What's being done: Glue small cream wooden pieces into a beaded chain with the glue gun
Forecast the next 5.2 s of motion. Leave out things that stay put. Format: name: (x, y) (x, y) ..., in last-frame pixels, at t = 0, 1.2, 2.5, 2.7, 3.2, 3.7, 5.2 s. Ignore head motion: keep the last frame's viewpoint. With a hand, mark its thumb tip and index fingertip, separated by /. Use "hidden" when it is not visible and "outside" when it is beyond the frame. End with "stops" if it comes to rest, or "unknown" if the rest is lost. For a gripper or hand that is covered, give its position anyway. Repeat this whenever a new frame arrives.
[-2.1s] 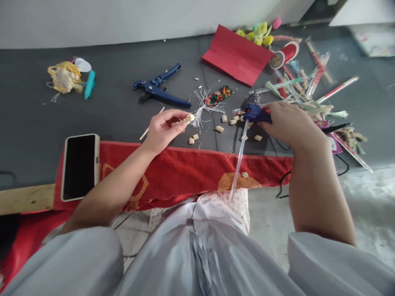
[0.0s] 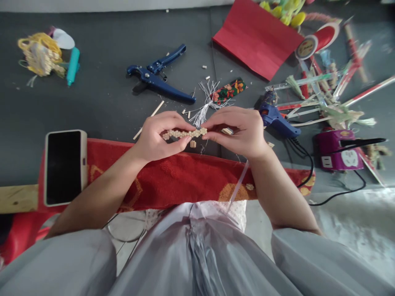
chain of cream wooden pieces: (183, 134) (184, 131) (182, 130) (181, 125) (191, 127) (183, 134) (183, 136)
small cream wooden piece: (204, 132) (203, 128) (200, 128) (197, 123) (198, 125) (202, 129) hidden
left hand: (190, 137)/(195, 132) (190, 135)/(193, 128) (196, 137)/(191, 131) (197, 131)/(187, 129) (195, 128)/(186, 132) (197, 138)/(193, 132) (197, 137)/(196, 132)
right hand: (199, 138)/(200, 132) (201, 133)/(200, 127) (197, 139)/(197, 129) (201, 134)/(200, 120) (198, 130)/(196, 125) (200, 137)/(199, 130) (203, 137)/(201, 139)

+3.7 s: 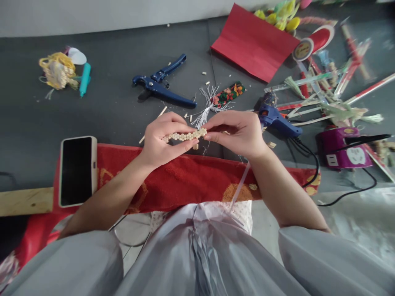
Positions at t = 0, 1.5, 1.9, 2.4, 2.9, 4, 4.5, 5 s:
chain of cream wooden pieces: (185, 136) (186, 138) (186, 138) (184, 130) (183, 127) (191, 135) (200, 116) (200, 117)
left hand: (199, 139)/(195, 134) (199, 139)/(198, 135) (199, 138)/(197, 135) (195, 132)/(190, 124) (193, 129)/(188, 121) (198, 139)/(196, 134) (187, 126)/(183, 106) (181, 123)/(182, 111)
right hand: (201, 139)/(201, 132) (205, 139)/(202, 140) (207, 138)/(203, 140) (209, 131)/(211, 133) (202, 141)/(210, 142) (197, 141)/(197, 134) (215, 119)/(215, 114) (216, 118)/(214, 114)

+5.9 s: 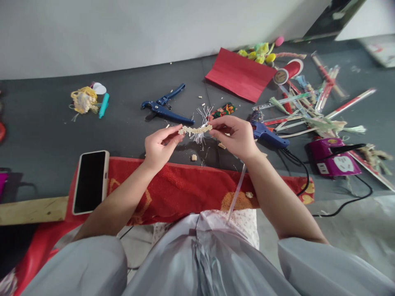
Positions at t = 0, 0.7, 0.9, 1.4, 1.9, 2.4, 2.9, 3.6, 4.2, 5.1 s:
chain of cream wooden pieces: (196, 131) (196, 131) (196, 131) (196, 131) (196, 130) (197, 131) (197, 131) (197, 145) stops
left hand: (183, 135)/(183, 126) (182, 136)/(183, 127) (183, 136)/(183, 127) (182, 136)/(183, 127) (184, 136)/(184, 127) (184, 137)/(184, 129) (183, 137)/(183, 130) (185, 147)/(183, 146) (184, 150)/(184, 148) (183, 150)/(181, 149)
right hand: (210, 132)/(207, 126) (211, 131)/(207, 126) (211, 131)/(207, 127) (211, 132)/(208, 126) (210, 132)/(207, 126) (209, 132)/(208, 126) (209, 132)/(208, 128) (211, 146)/(208, 143) (212, 148)/(208, 143) (213, 144)/(210, 145)

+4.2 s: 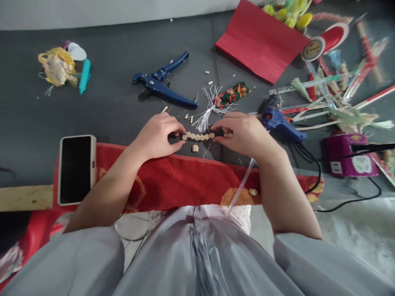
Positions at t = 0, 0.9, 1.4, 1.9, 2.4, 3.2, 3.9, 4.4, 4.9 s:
left hand: (183, 139)/(183, 136) (182, 139)/(180, 138) (183, 140)/(180, 139) (183, 141)/(179, 139) (183, 140)/(180, 139) (178, 139)/(181, 137) (183, 144)/(199, 133) (181, 142)/(198, 133) (173, 133)/(186, 131)

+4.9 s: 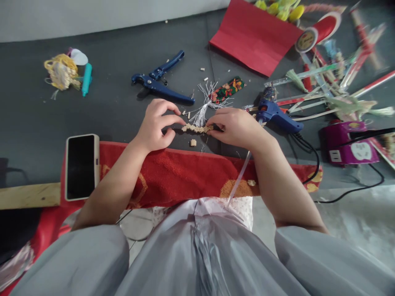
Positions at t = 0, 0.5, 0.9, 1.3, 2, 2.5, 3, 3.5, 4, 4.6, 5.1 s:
chain of cream wooden pieces: (196, 129) (196, 130) (197, 131) (196, 132) (197, 132) (197, 132) (197, 131) (190, 139) (187, 150) (179, 134) (179, 137)
left hand: (171, 129)/(184, 127) (172, 126)/(180, 133) (175, 131)/(181, 137) (172, 132)/(179, 136) (173, 129)/(178, 134) (175, 130)/(178, 135) (175, 129)/(179, 133) (180, 118)/(187, 121) (193, 141)/(192, 143) (181, 123)/(179, 125) (183, 126)/(182, 129)
right hand: (210, 129)/(207, 130) (210, 130)/(207, 130) (210, 130)/(206, 128) (212, 132)/(206, 128) (216, 124)/(212, 124) (216, 121)/(217, 128) (214, 128)/(208, 127) (208, 129)/(202, 133) (198, 135)/(191, 139) (203, 138)/(195, 141) (234, 114)/(235, 118)

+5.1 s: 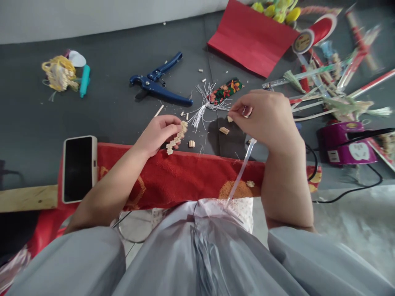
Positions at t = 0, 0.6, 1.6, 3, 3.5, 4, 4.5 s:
small cream wooden piece: hidden (230, 117) (246, 109) (200, 129) (196, 132) (194, 136) (193, 139)
left hand: (181, 127)/(180, 130) (182, 130)/(181, 130) (186, 133)/(184, 133) (190, 135)/(188, 133) (187, 135)/(184, 134) (187, 134)/(183, 136) (185, 136)/(183, 137)
right hand: (233, 114)/(234, 119) (228, 118)/(232, 118) (255, 109)/(243, 109) (202, 132)/(201, 131) (194, 137)/(198, 134) (191, 140)/(194, 138) (192, 142)/(193, 139)

